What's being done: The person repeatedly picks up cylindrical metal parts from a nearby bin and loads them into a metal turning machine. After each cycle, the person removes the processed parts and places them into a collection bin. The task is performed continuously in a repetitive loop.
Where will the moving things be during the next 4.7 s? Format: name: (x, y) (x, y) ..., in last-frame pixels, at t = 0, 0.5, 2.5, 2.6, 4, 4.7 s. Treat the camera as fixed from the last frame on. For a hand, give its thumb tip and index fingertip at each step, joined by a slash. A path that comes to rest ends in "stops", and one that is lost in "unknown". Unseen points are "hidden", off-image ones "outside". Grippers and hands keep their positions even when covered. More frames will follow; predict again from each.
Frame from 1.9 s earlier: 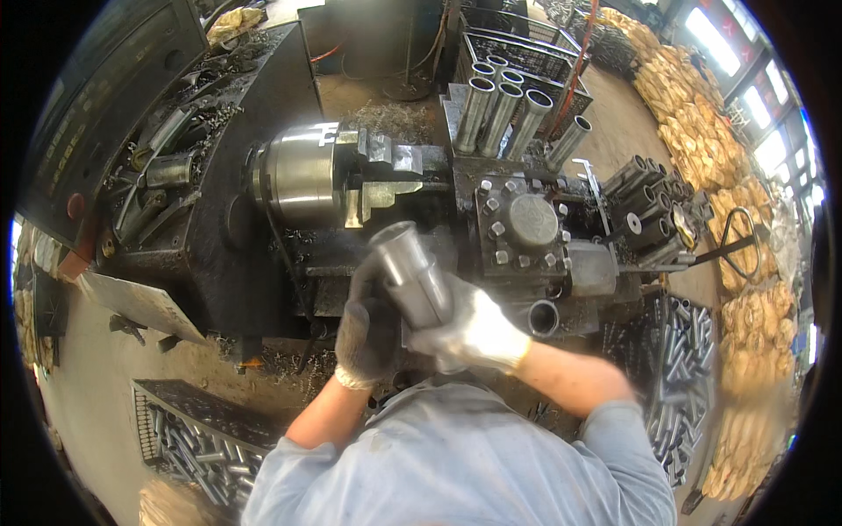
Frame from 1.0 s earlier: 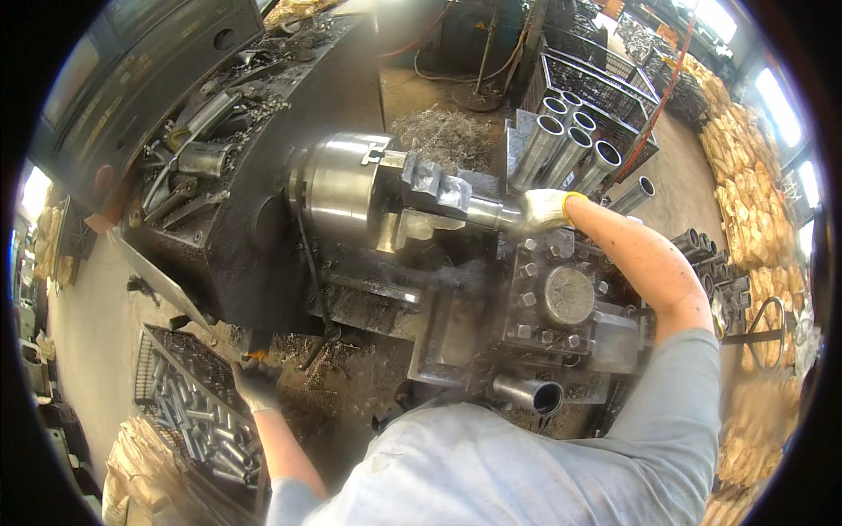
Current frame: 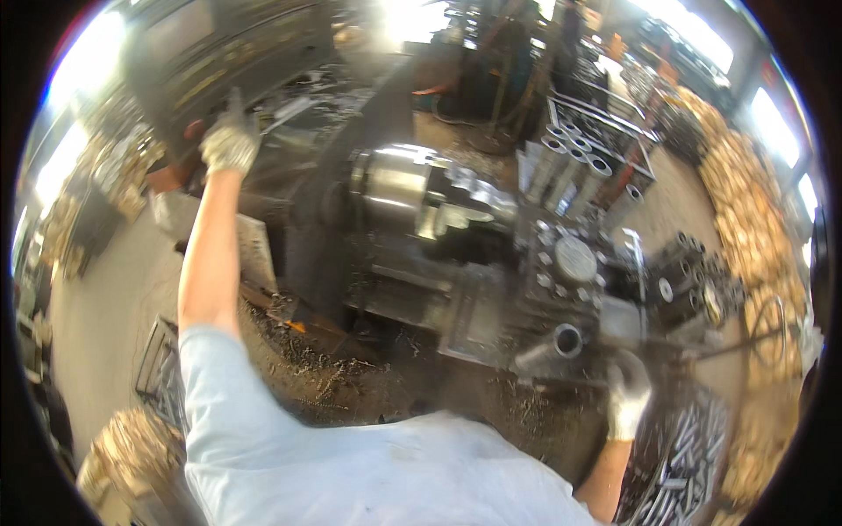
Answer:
left hand: (258, 115)/(239, 89) (409, 450)/(402, 442) unknown
right hand: (615, 368)/(621, 352) (538, 367)/(548, 343) unknown

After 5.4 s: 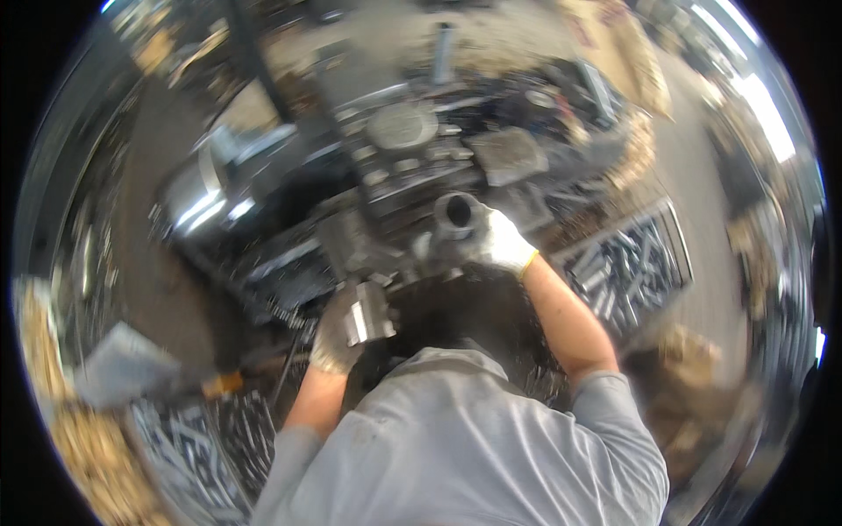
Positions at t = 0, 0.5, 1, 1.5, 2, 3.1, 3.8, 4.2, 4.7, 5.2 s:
flared steel tube: (454, 224) (318, 310) (278, 204) (320, 137) (319, 139) (311, 141) hidden hidden hidden hidden
steel half sleeve: (379, 260) (371, 251) (315, 206) (322, 141) hidden hidden hidden hidden hidden hidden
left hand: (340, 282)/(368, 280) (290, 277)/(319, 274) (317, 222)/(333, 219) (294, 370)/(294, 370) (235, 409)/(244, 403) (122, 145)/(92, 133) (554, 521)/(542, 515) (632, 473)/(633, 460) (532, 520)/(537, 514) outside
right hand: (454, 249)/(457, 211) (376, 267)/(379, 247) (332, 234)/(303, 171) (350, 151)/(337, 134) (345, 150)/(345, 135) (430, 276)/(419, 266) (372, 458)/(362, 457) (409, 522)/(402, 521) outside (189, 449)/(198, 439)

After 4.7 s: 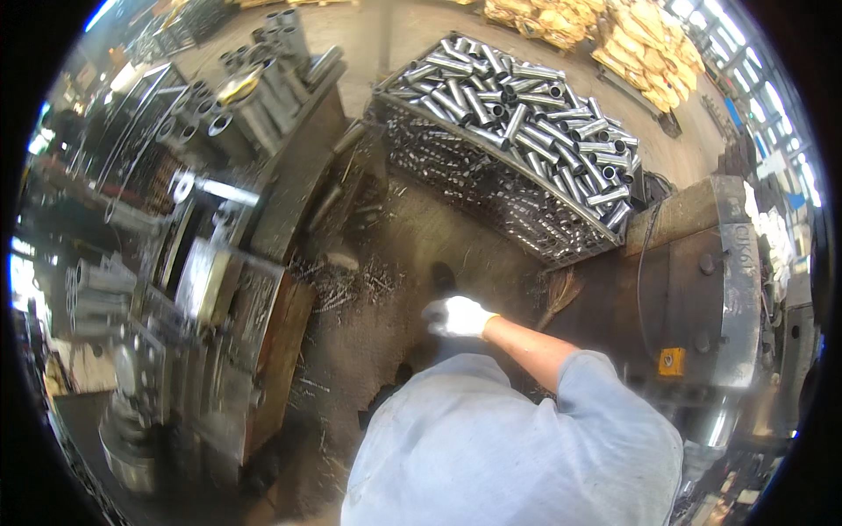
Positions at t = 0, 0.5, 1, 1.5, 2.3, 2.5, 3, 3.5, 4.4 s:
flared steel tube: hidden (567, 183) (551, 141) (385, 257) (257, 506) (175, 498) (183, 420) (166, 431) (166, 431)
flared steel tube: hidden hidden hidden (483, 155) (260, 310) (217, 368) (189, 395) stops
left hand: (277, 443)/(276, 444) (424, 250)/(419, 249) (489, 178)/(494, 143) (390, 292)/(360, 283) (268, 491)/(268, 492) (195, 476)/(187, 477) (209, 396)/(193, 395) (138, 436)/(111, 439) (119, 437)/(96, 437)
right hand: (432, 326)/(428, 314) (572, 158)/(564, 169) (543, 172)/(532, 178) (485, 159)/(490, 168) (294, 333)/(271, 314) (248, 393)/(228, 377) (173, 341)/(162, 345) (127, 344)/(128, 343) (143, 356)/(147, 351)

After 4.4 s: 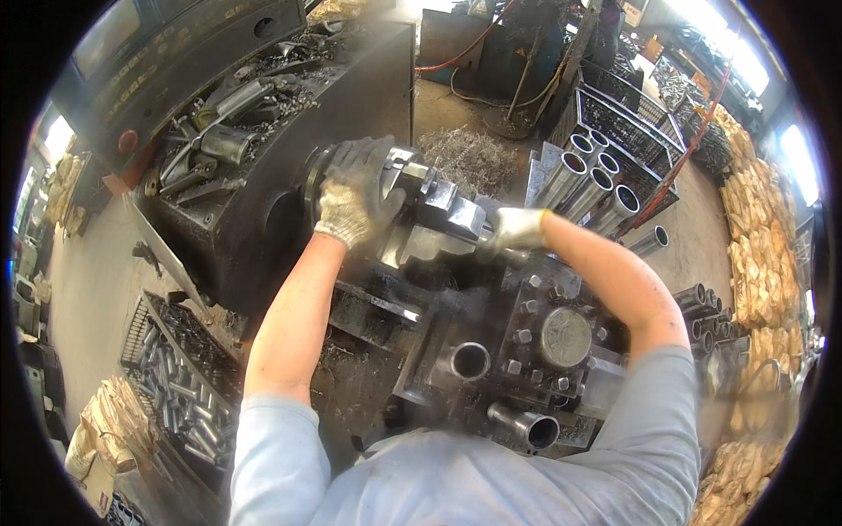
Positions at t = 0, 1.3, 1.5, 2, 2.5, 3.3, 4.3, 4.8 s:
flared steel tube: (484, 233) (452, 433) (545, 462) (521, 428) stops
flared steel tube: (524, 425) (524, 425) (524, 425) (374, 415) (359, 381) (511, 234) (492, 239) (492, 239)
steel half sleeve: hidden (429, 378) (429, 378) (429, 378) (422, 374) (512, 232) hidden hidden
steel half sleeve: hidden (388, 391) (414, 401) (357, 410) (350, 375) hidden hidden hidden
left hand: (392, 189)/(389, 139) (385, 355)/(407, 367) (442, 427)/(435, 376) (348, 371)/(377, 367) (326, 326)/(376, 337) (344, 354)/(345, 348) (231, 333)/(235, 337) (192, 120)/(177, 84)
right hand: (502, 258)/(502, 255) (439, 454)/(448, 432) (516, 467)/(535, 425) (491, 433)/(504, 418) (411, 387)/(424, 371) (536, 251)/(533, 223) (574, 260)/(579, 227) (600, 429)/(612, 408)

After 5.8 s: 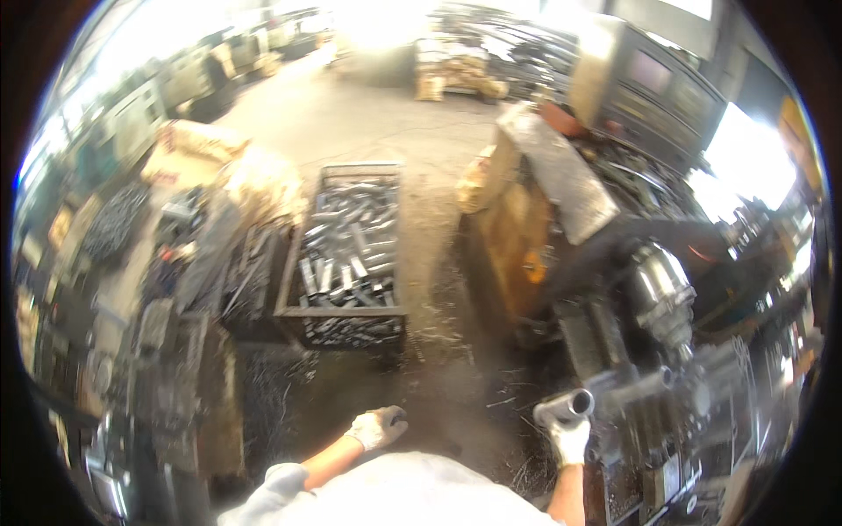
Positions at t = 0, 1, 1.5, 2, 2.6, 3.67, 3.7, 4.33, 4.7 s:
flared steel tube: (564, 408) (155, 389) stops
flared steel tube: hidden (107, 420) (107, 420) (107, 420) (107, 420) (67, 337) (63, 339) (183, 443) (277, 353)
steel half sleeve: hidden hidden hidden hidden hidden (78, 334) (74, 334) (204, 452) (202, 490)
left hand: (405, 425)/(401, 415) outside outside (207, 496)/(212, 496) (118, 483)/(94, 473) (106, 476)/(90, 474) (107, 474)/(89, 471) (187, 454)/(190, 450) (182, 491)/(186, 474)
right hand: (545, 411)/(556, 406) (185, 409)/(176, 396) (168, 341)/(158, 342) (139, 331)/(131, 328) (98, 358)/(90, 359) (83, 345)/(74, 322) (80, 347)/(70, 324) (209, 450)/(213, 439) (301, 350)/(305, 339)

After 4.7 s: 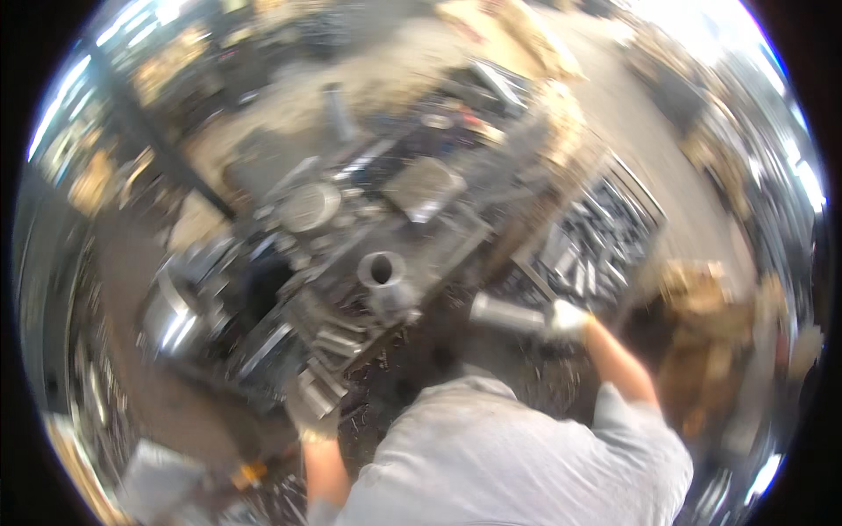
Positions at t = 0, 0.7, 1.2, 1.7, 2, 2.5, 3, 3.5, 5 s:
flared steel tube: (387, 280) (360, 346) (284, 388) (221, 216) (256, 229) (249, 236) (244, 240) (244, 240) hidden
steel half sleeve: (320, 389) (359, 376) hidden hidden hidden hidden hidden hidden hidden
steel half sleeve: (337, 342) (337, 342) (318, 326) (237, 206) (266, 226) hidden hidden hidden hidden
left hand: (291, 373)/(312, 358) (322, 350)/(349, 340) (261, 368)/(281, 356) (262, 379)/(261, 365) (306, 444)/(304, 440) (270, 488)/(272, 477) (217, 468)/(201, 475) (102, 282)/(71, 278) (681, 398)/(675, 406)
right hand: (535, 336)/(542, 326) (375, 348)/(348, 325) (317, 329)/(316, 318) (260, 209)/(240, 189) (288, 221)/(275, 208) (270, 240)/(265, 228) (317, 270)/(291, 258) (385, 350)/(368, 339) outside

